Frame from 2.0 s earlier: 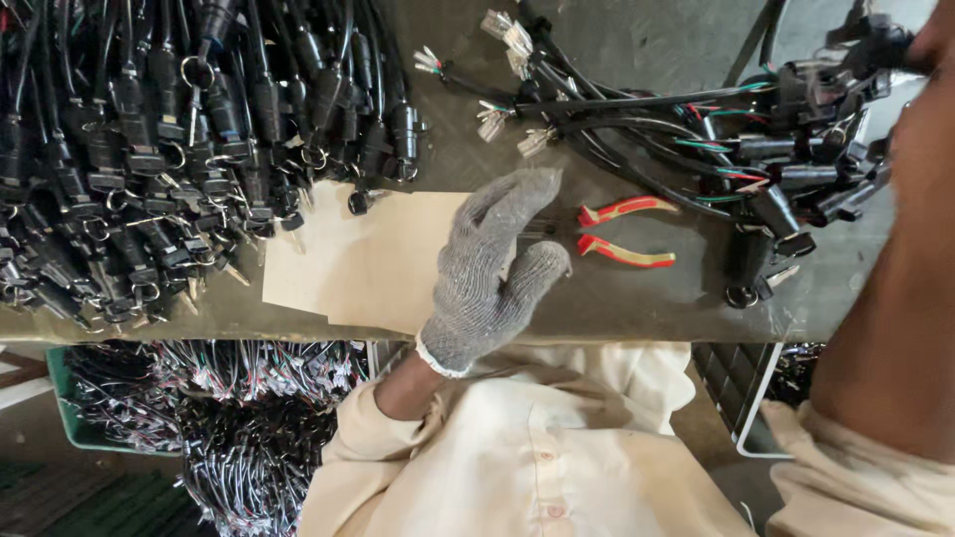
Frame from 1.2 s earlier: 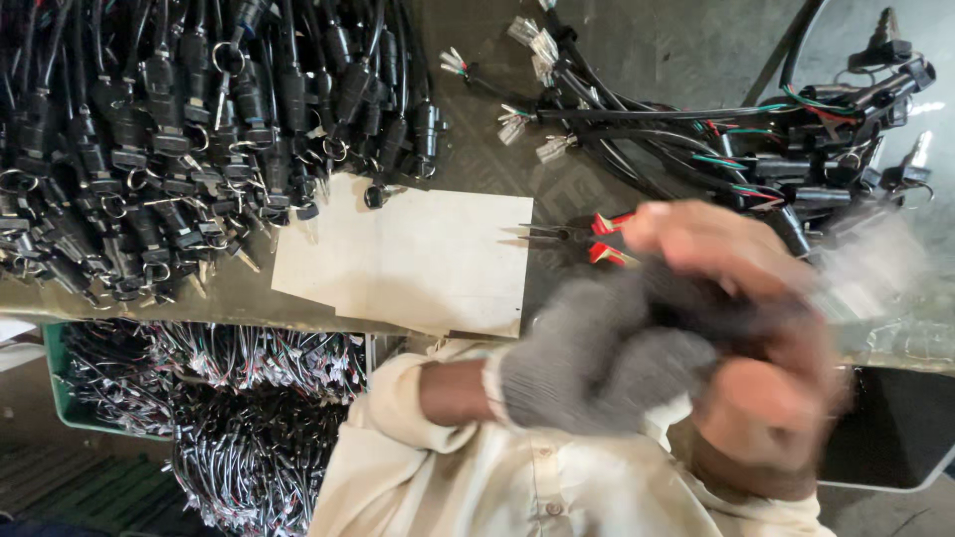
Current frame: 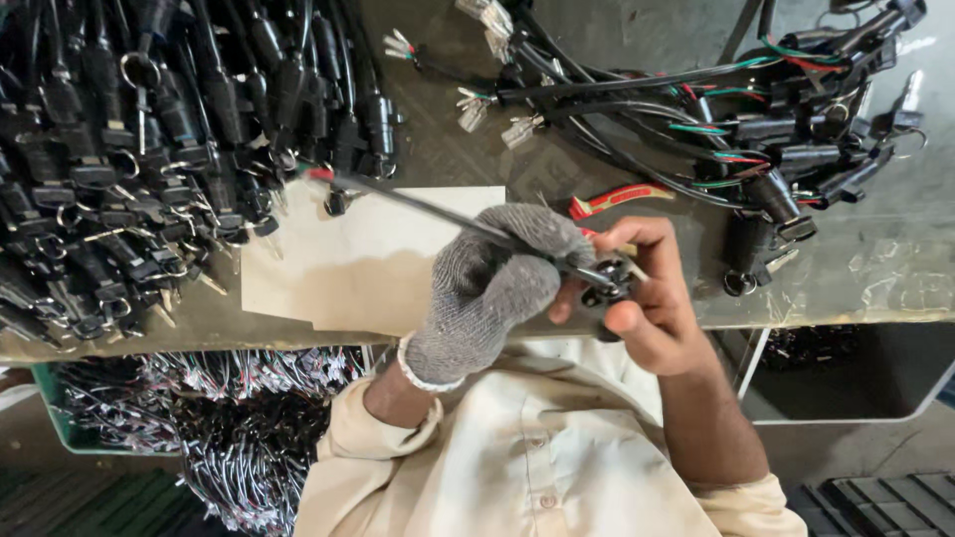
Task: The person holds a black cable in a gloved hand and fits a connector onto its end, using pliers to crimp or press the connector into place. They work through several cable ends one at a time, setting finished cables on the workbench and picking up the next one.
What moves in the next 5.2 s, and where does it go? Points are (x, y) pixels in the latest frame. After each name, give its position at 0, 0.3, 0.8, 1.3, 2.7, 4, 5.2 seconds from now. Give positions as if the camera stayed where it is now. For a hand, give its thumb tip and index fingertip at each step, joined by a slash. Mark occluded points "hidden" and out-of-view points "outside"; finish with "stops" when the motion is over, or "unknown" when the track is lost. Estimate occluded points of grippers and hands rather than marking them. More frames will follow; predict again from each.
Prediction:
red and yellow needle-nose pliers: (600, 209) (600, 209) (600, 209) (600, 209) (589, 231) (614, 265) (609, 280)
black key switch with cable: (597, 277) (577, 263) (587, 272) (599, 249) (539, 228) (552, 271) (565, 282)
left hand: (545, 266)/(551, 236) (560, 287)/(538, 234) (586, 295)/(536, 182) (599, 279)/(582, 215) (553, 259)/(559, 212) (572, 314)/(556, 221) (566, 318)/(574, 238)
right hand: (612, 315)/(603, 248) (580, 298)/(595, 238) (581, 288)/(592, 234) (602, 264)/(578, 256) (582, 266)/(613, 202) (590, 269)/(597, 233) (575, 280)/(605, 252)

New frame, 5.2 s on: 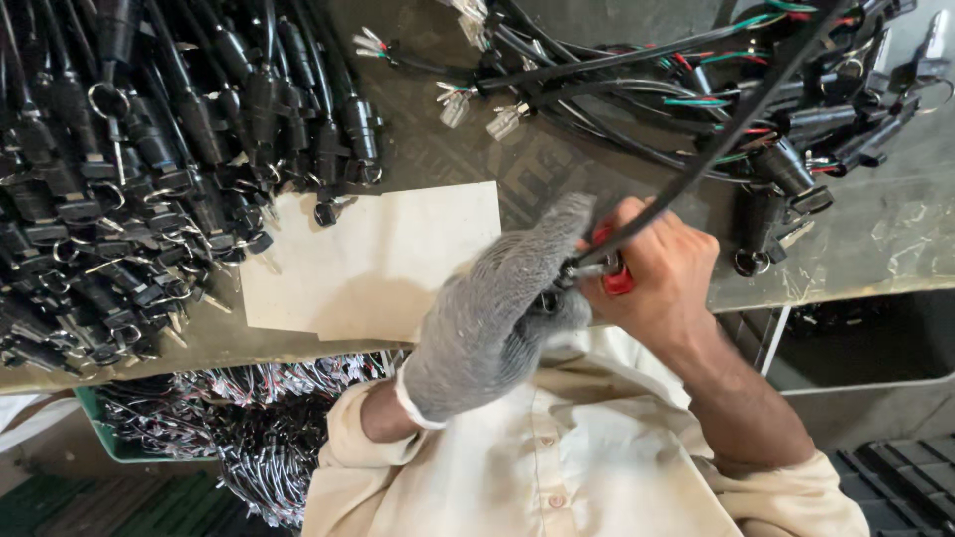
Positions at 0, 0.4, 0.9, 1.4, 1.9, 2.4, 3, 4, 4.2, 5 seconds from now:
red and yellow needle-nose pliers: (610, 268) (614, 274) (614, 209) stops
black key switch with cable: (561, 277) (568, 294) (227, 50) stops
black key switch with cable: hidden hidden hidden outside (772, 172) (637, 276) (517, 318) (604, 324) (541, 252) (589, 250)
left hand: (566, 311)/(567, 231) (577, 326)/(584, 233) (286, 166)/(164, 92) (575, 254)/(558, 170) (680, 239)/(659, 143) (635, 306)/(630, 250) (488, 251)/(505, 211) (601, 338)/(611, 314) (519, 269)/(561, 250) (574, 271)/(558, 223)
right hand: (577, 268)/(606, 239) (556, 251)/(593, 225) (609, 188)/(649, 131) outside (905, 33)/(856, 54) (710, 185)/(646, 187) (528, 341)/(533, 313) outside/(903, 200) (650, 172)/(609, 141) (586, 266)/(588, 209)

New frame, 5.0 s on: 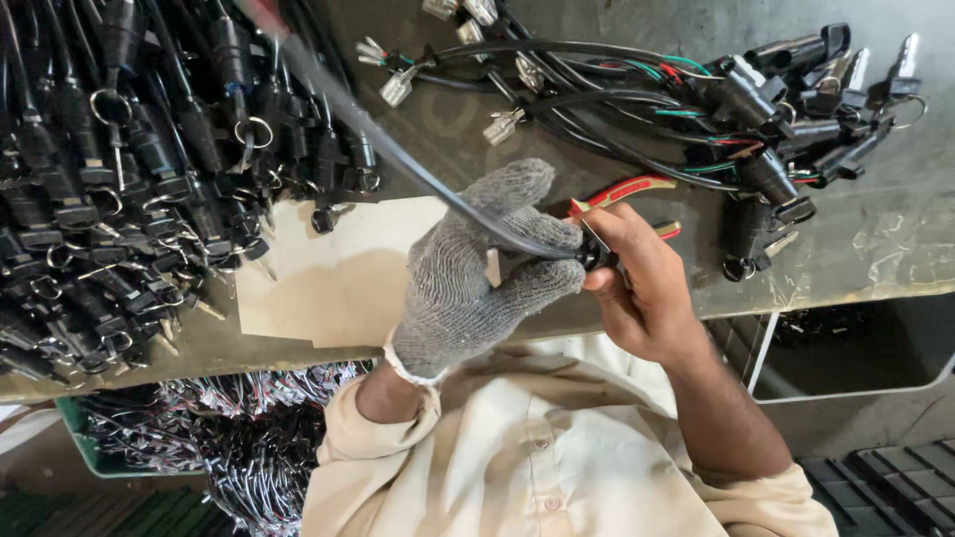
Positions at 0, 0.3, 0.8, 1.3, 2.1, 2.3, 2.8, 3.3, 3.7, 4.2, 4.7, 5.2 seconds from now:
red and yellow needle-nose pliers: (609, 203) (609, 203) (609, 203) (609, 203) (609, 203) (609, 203) (609, 203) (685, 242) (610, 263) (600, 266) (614, 279) (613, 283)
black key switch with cable: (585, 255) (574, 243) (569, 245) (568, 238) (572, 338) (561, 305) (495, 220) (562, 270) (545, 281) (538, 283) (560, 276) (555, 283)
left hand: (571, 275)/(555, 228) (568, 257)/(503, 170) (564, 257)/(541, 222) (553, 249)/(534, 202) (561, 370)/(580, 318) (569, 326)/(574, 303) (500, 240)/(520, 195) (555, 289)/(579, 245) (526, 289)/(538, 216) (551, 298)/(530, 207) (550, 292)/(553, 229) (560, 321)/(562, 226)
right hand: (582, 271)/(583, 215) (573, 258)/(577, 206) (567, 258)/(570, 209) (569, 257)/(571, 210) (576, 349)/(520, 307) (563, 329)/(518, 293) (559, 288)/(591, 200) (614, 253)/(614, 214) (547, 250)/(605, 233) (572, 288)/(591, 233) (593, 282)/(615, 263) (567, 274)/(594, 248)

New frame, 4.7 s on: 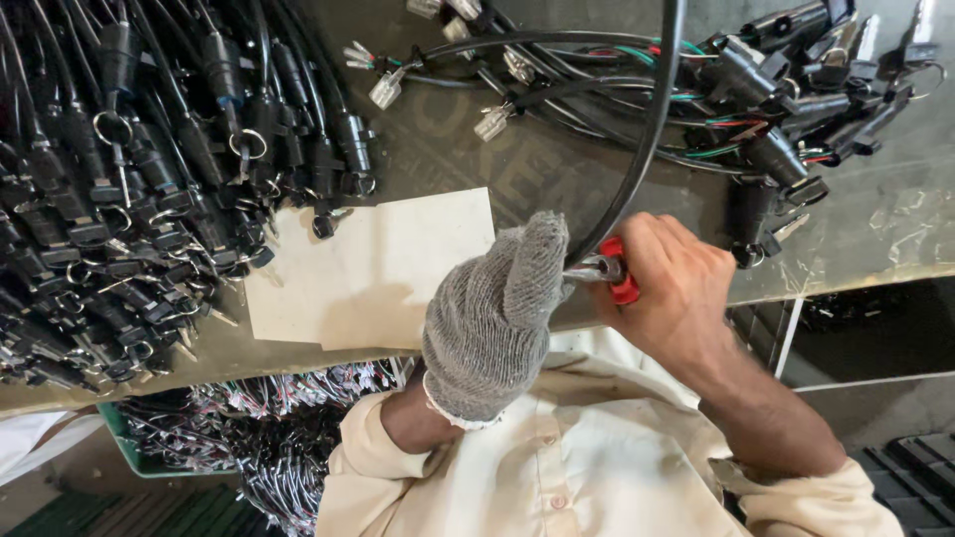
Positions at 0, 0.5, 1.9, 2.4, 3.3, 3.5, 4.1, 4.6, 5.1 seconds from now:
red and yellow needle-nose pliers: (612, 270) (609, 274) (612, 278) (594, 220) stops
black key switch with cable: (561, 268) (556, 276) (564, 307) (182, 155) hidden hidden hidden hidden hidden
black key switch with cable: hidden hidden hidden hidden (575, 280) (566, 329) (525, 300) (669, 397) (568, 307)
left hand: (554, 285)/(549, 221) (564, 314)/(559, 218) (572, 351)/(587, 247) (249, 181)/(107, 122) (572, 314)/(575, 300) (536, 318)/(553, 292) (513, 332)/(528, 257) (706, 443)/(699, 373) (563, 292)/(604, 283)
right hand: (601, 273)/(621, 252) (572, 266)/(598, 238) (565, 273)/(597, 247) (571, 220)/(624, 137) (669, 186)/(597, 208) (758, 272)/(690, 289) (558, 311)/(580, 288) outside/(876, 399) (783, 218)/(724, 85)

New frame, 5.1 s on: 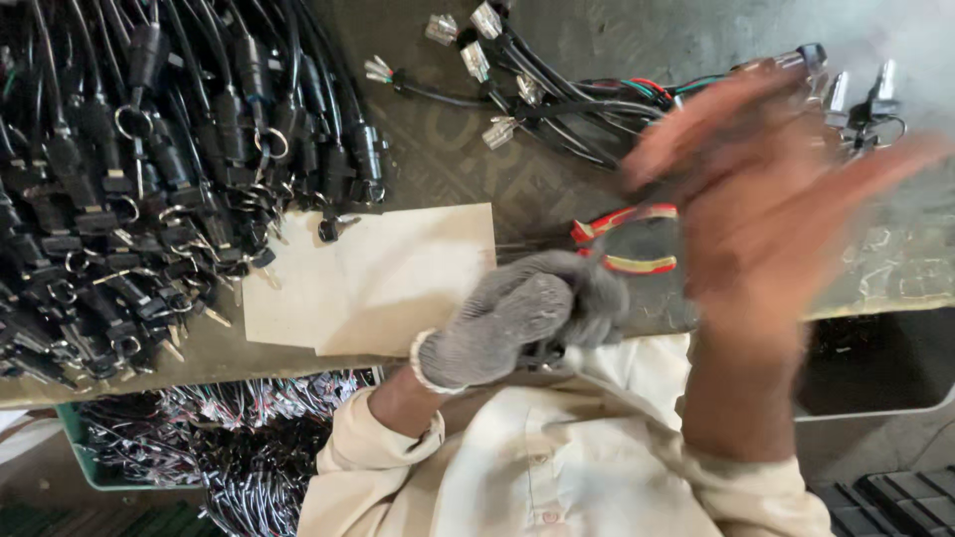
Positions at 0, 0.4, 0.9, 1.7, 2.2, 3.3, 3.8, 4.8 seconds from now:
red and yellow needle-nose pliers: (597, 243) (597, 243) (597, 243) (597, 243) (597, 243) (626, 283) (612, 278) (594, 302)
black key switch with cable: (567, 321) (590, 269) (588, 281) (582, 279) (568, 340) (563, 300) (552, 314) (565, 287)
left hand: (564, 306)/(601, 300) (573, 291)/(555, 249) (576, 300)/(563, 250) (577, 304)/(579, 237) (569, 373)/(585, 333) (557, 319)/(578, 260) (566, 348)/(548, 252) (547, 301)/(549, 240)
right hand: (770, 243)/(719, 125) (590, 285)/(597, 228) (598, 288)/(587, 243) (578, 290)/(558, 282) (581, 366)/(527, 321) (594, 287)/(608, 237) (573, 274)/(602, 249) (580, 314)/(593, 272)

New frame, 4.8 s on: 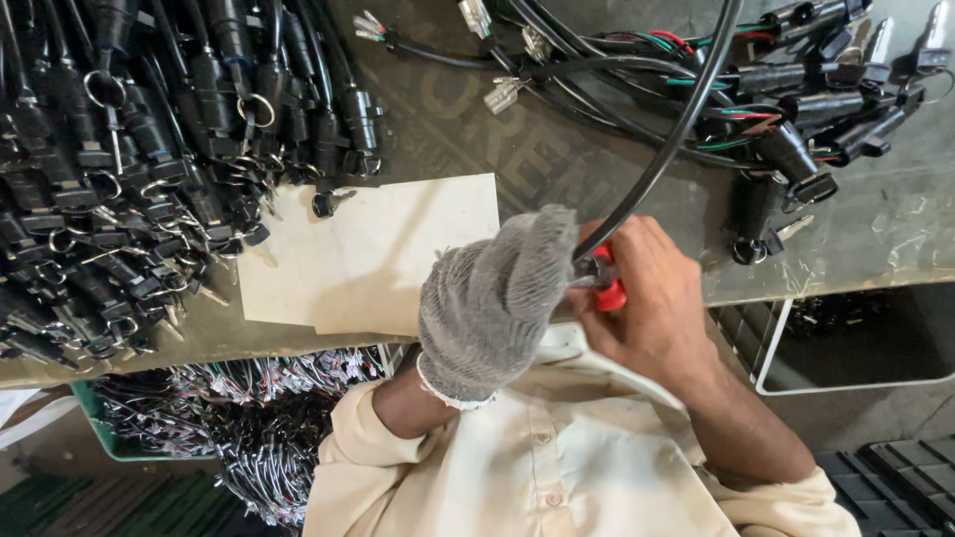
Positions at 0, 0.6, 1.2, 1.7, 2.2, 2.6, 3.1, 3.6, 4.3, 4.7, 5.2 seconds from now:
red and yellow needle-nose pliers: (601, 277) (619, 272) (622, 268) (585, 226) (600, 220) stops
black key switch with cable: (570, 263) (576, 306) (577, 300) (370, 234) (140, 104) stops
black key switch with cable: hidden hidden hidden hidden (782, 70) (718, 231) (560, 294) (534, 297) (632, 349) (548, 257) (582, 248)
left hand: (551, 276)/(553, 211) (586, 343)/(606, 240) (589, 342)/(610, 233) (398, 252)/(369, 169) (511, 228)/(463, 153) (642, 292)/(618, 191) (575, 248)/(594, 210) (515, 304)/(536, 269) (628, 360)/(631, 345) (536, 270)/(563, 232) (561, 281)/(533, 225)
right hand: (585, 289)/(600, 245) (543, 246)/(597, 237) (565, 255)/(603, 235) (556, 242)/(603, 190) (801, 56)/(802, 43) (747, 199)/(743, 169) (575, 383)/(564, 370) (540, 321)/(548, 292) outside (599, 246)/(562, 191) (595, 267)/(583, 214)

